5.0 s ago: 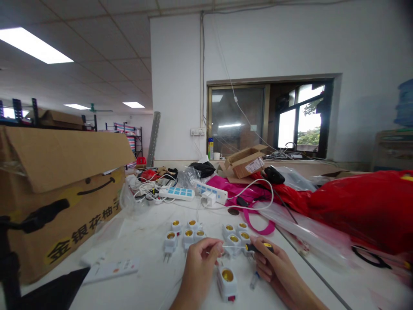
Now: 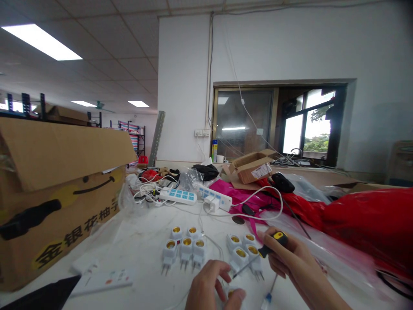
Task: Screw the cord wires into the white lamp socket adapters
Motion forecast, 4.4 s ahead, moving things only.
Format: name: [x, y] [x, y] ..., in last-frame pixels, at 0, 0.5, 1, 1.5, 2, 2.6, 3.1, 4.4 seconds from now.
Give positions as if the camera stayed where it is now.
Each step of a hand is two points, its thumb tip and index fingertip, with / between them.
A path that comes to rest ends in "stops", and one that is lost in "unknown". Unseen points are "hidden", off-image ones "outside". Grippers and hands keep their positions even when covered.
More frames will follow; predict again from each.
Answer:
black and yellow screwdriver: [267, 248] [262, 248] [266, 254] [255, 257] [259, 257] [263, 271] [252, 278] [246, 277]
white lamp socket adapter with red switch and cord: [231, 300] [231, 300] [231, 300] [231, 300] [233, 306] [235, 308] stops
right hand: [260, 231]/[265, 247] [252, 231]/[260, 246] [253, 241]/[262, 248] [242, 243]/[249, 248] [247, 246]/[251, 247] [248, 264]/[252, 270] [237, 271]/[244, 279] [232, 270]/[239, 277]

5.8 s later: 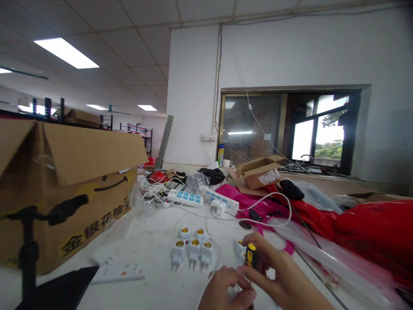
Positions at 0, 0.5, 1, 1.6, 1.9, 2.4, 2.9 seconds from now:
white lamp socket adapter with red switch and cord: [237, 300] [240, 297] outside outside stops
left hand: [248, 298]/[250, 292] [251, 296]/[255, 294] [253, 303]/[258, 299] [253, 299]/[258, 307] [255, 302]/[261, 308] [253, 300]/[258, 305] [252, 298]/[259, 309]
right hand: [242, 265]/[242, 254] [247, 260]/[240, 246] [244, 258]/[240, 244] [241, 262]/[235, 251] [246, 267]/[252, 267] [249, 273]/[249, 269] [238, 262]/[241, 263]

